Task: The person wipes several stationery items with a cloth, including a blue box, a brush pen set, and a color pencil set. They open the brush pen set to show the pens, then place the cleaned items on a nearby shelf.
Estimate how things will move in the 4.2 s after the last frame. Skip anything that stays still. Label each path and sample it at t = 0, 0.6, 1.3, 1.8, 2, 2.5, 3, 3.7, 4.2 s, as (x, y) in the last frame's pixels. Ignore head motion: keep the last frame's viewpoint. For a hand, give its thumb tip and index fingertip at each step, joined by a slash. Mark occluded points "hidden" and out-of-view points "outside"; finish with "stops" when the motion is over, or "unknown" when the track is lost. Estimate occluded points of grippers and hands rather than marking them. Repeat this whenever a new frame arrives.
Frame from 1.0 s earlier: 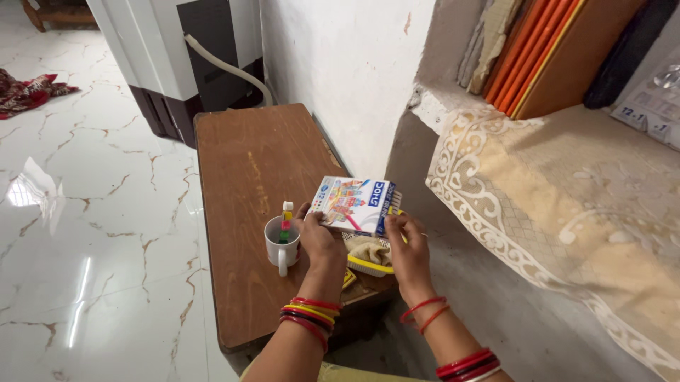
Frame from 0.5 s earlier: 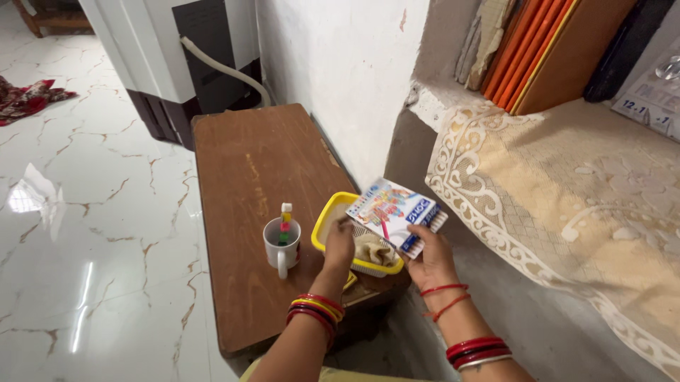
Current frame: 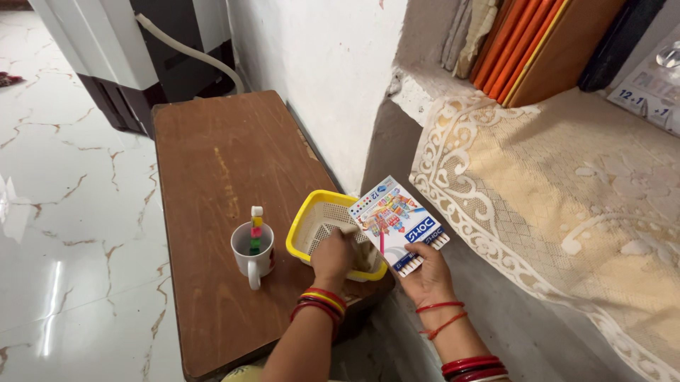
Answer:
DOMS colour pencil box: (398, 225) (415, 240) (483, 217) (591, 256) (569, 223) (603, 272) (549, 216) (638, 272) outside
beige wiping cloth: (359, 249) (411, 172) (625, 251) outside outside outside (531, 241) outside (599, 292)
left hand: (349, 235)/(341, 240) (387, 185)/(386, 185) (496, 240)/(511, 201) (579, 192)/(574, 121) (653, 279)/(675, 206) (658, 270)/(651, 190) (474, 178)/(450, 173) outside (564, 223)/(518, 207)
right hand: (407, 244)/(405, 225) (415, 234)/(404, 218) (513, 237)/(501, 217) (609, 264)/(587, 229) (627, 258)/(587, 230) (639, 267)/(596, 239) (657, 257)/(611, 228) outside outside

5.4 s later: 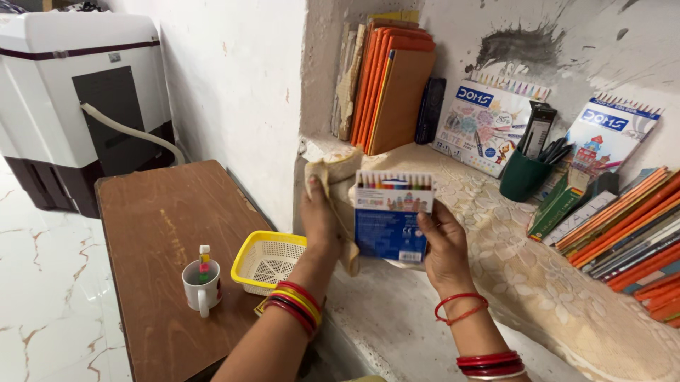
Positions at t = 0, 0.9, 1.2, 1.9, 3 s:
DOMS colour pencil box: (393, 215) (357, 201) (346, 200) (342, 192) (327, 222)
beige wiping cloth: (340, 196) (311, 206) (301, 211) (321, 225) (327, 248)
left hand: (315, 180)/(328, 183) (327, 199)/(293, 201) (318, 203)/(296, 211) (328, 213)/(308, 203) (248, 236)/(285, 207)
right hand: (420, 213)/(416, 198) (409, 209)/(405, 193) (371, 220)/(373, 211) (361, 209)/(380, 201) (370, 227)/(377, 222)

